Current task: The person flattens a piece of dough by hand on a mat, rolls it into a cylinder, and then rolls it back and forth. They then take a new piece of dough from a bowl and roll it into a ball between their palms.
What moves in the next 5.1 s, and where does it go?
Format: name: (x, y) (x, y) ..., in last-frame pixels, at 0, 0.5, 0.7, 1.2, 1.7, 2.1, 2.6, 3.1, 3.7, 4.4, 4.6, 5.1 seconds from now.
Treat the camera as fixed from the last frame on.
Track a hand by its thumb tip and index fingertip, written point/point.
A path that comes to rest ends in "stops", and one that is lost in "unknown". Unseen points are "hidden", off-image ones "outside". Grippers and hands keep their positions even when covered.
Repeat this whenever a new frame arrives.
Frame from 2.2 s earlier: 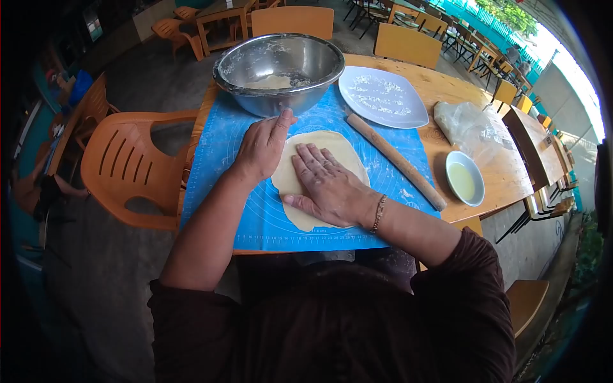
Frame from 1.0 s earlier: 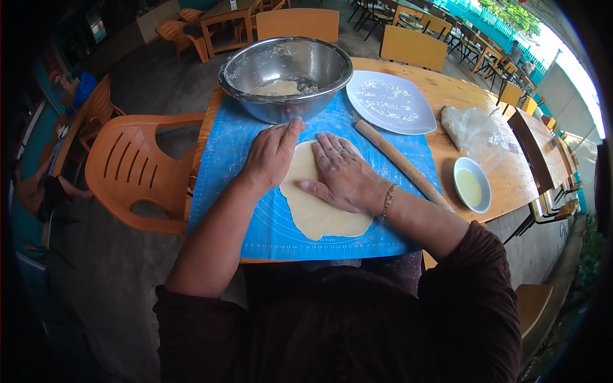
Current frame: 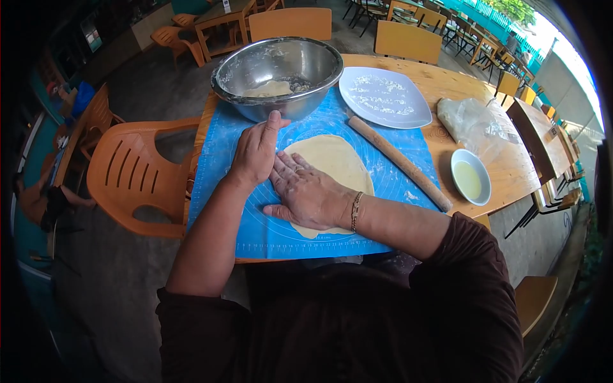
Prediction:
left hand: (271, 109)/(284, 123) (299, 122)/(301, 136) (308, 132)/(307, 145) (320, 141)/(311, 153) (316, 138)/(305, 151) (311, 136)/(303, 147) (284, 117)/(296, 127) (286, 117)/(299, 130) (278, 113)/(295, 125) (287, 117)/(296, 131) (292, 119)/(299, 132) (297, 121)/(301, 135)
right hand: (269, 209)/(275, 162) (347, 234)/(346, 184) (314, 192)/(318, 149) (370, 237)/(368, 186) (335, 231)/(334, 182) (343, 262)/(335, 215) (281, 194)/(295, 149) (284, 173)/(305, 135) (267, 215)/(277, 174) (330, 277)/(318, 236) (400, 214)/(402, 188) (459, 184)/(471, 167)

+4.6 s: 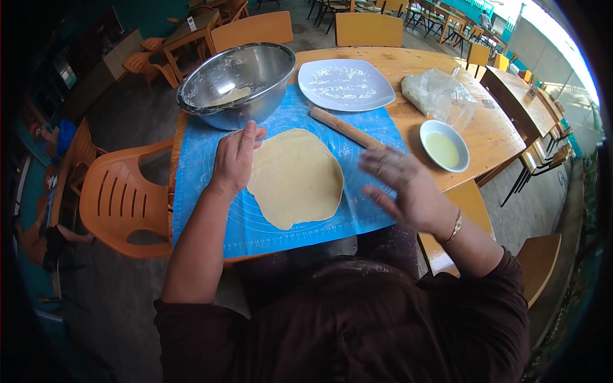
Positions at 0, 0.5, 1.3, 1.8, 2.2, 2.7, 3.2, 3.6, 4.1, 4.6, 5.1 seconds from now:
left hand: (249, 119)/(262, 131) (253, 120)/(264, 134) (232, 114)/(252, 125) (236, 114)/(255, 125) (238, 115)/(255, 127) (251, 119)/(262, 132) (242, 117)/(256, 129) (243, 117)/(258, 130) (242, 116)/(257, 129) (242, 114)/(258, 127) (261, 123)/(269, 133)
right hand: (367, 191)/(366, 165) (431, 154)/(442, 136) (257, 238)/(253, 203) (259, 234)/(258, 190) (242, 216)/(245, 168) (267, 201)/(275, 155) (285, 258)/(270, 211) (262, 184)/(281, 138) (242, 194)/(252, 148) (244, 221)/(249, 170) (337, 238)/(329, 193)

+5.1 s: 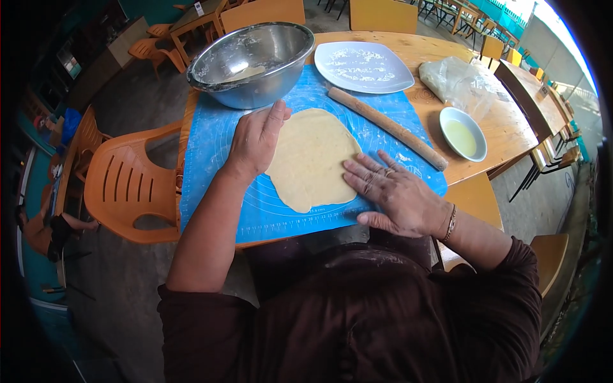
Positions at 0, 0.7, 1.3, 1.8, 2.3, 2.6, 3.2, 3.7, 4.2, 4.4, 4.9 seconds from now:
left hand: (279, 99)/(285, 111) (302, 125)/(296, 129) (307, 140)/(290, 128) (260, 128)/(253, 125) (320, 217)/(314, 197) (319, 211)/(312, 195) (347, 212)/(334, 186) (338, 185)/(328, 185) (334, 195)/(320, 185) (329, 189)/(318, 185) (328, 186)/(318, 181)
right hand: (357, 223)/(350, 175) (319, 158)/(327, 117) (355, 241)/(342, 193) (271, 221)/(269, 168) (380, 195)/(371, 179) (365, 198)/(355, 186) (353, 183)/(349, 172) (352, 186)/(352, 174) (337, 169)/(342, 166) (337, 168)/(339, 164) (337, 175)/(342, 168)

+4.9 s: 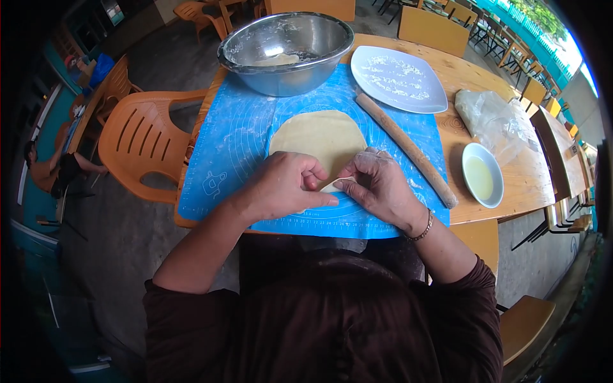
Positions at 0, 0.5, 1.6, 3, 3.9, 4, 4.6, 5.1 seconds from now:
left hand: (329, 195)/(321, 187) (311, 196)/(304, 189) (300, 209)/(294, 202) (296, 201)/(295, 193) (292, 191)/(294, 183) (292, 188)/(294, 181) (318, 202)/(323, 185) (321, 202)/(325, 194)
right hand: (342, 186)/(348, 180) (344, 186)/(345, 179) (344, 191)/(350, 186) (345, 192)/(353, 190) (351, 189)/(348, 184) (351, 190)/(347, 184) (349, 196)/(347, 189) (345, 202)/(344, 189)

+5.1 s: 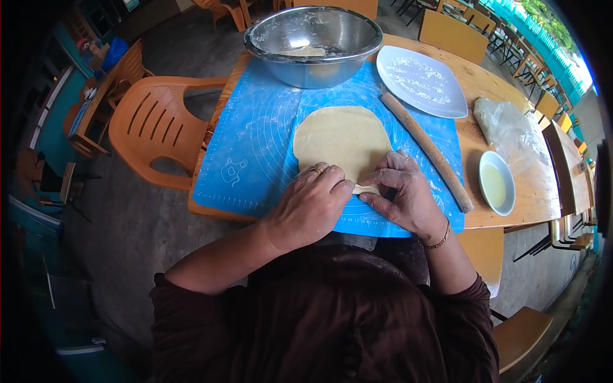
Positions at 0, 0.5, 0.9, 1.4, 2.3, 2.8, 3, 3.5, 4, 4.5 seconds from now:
left hand: (344, 197)/(349, 189) (347, 194)/(348, 189) (344, 197)/(347, 191) (317, 195)/(320, 188) (312, 190)/(312, 185) (316, 191)/(317, 185) (319, 192)/(321, 185) (319, 194)/(319, 187) (335, 203)/(336, 193) (338, 203)/(338, 193)
right hand: (367, 199)/(368, 185) (368, 197)/(372, 186) (370, 203)/(373, 198) (372, 204)/(374, 194) (339, 199)/(339, 185) (344, 203)/(341, 195) (345, 204)/(343, 198) (357, 202)/(357, 193) (357, 204)/(360, 196) (358, 203)/(361, 197)

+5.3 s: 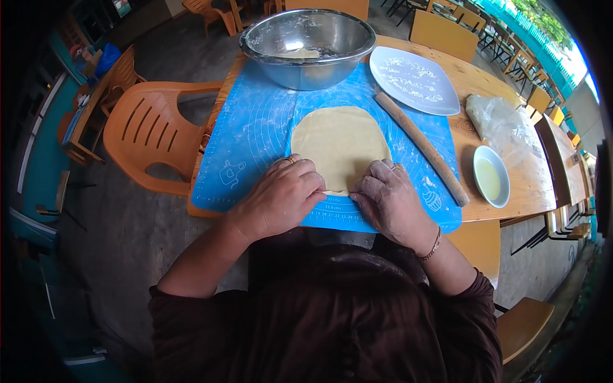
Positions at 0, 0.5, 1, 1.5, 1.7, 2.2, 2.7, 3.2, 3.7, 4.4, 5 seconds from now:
left hand: (322, 195)/(318, 190) (320, 196)/(317, 185) (336, 200)/(340, 190) (335, 199)/(337, 195) (335, 199)/(335, 196) (341, 199)/(339, 193) (338, 197)/(339, 190) (344, 195)/(347, 189) (327, 198)/(325, 193) (316, 210)/(323, 195) (336, 244)/(328, 182)
right hand: (356, 199)/(361, 190) (359, 201)/(363, 191) (375, 202)/(378, 194) (378, 202)/(380, 193) (376, 200)/(378, 191) (374, 200)/(380, 193) (378, 196)/(381, 191) (373, 198)/(374, 190) (374, 196)/(371, 190) (368, 209)/(364, 188) (362, 216)/(367, 171)

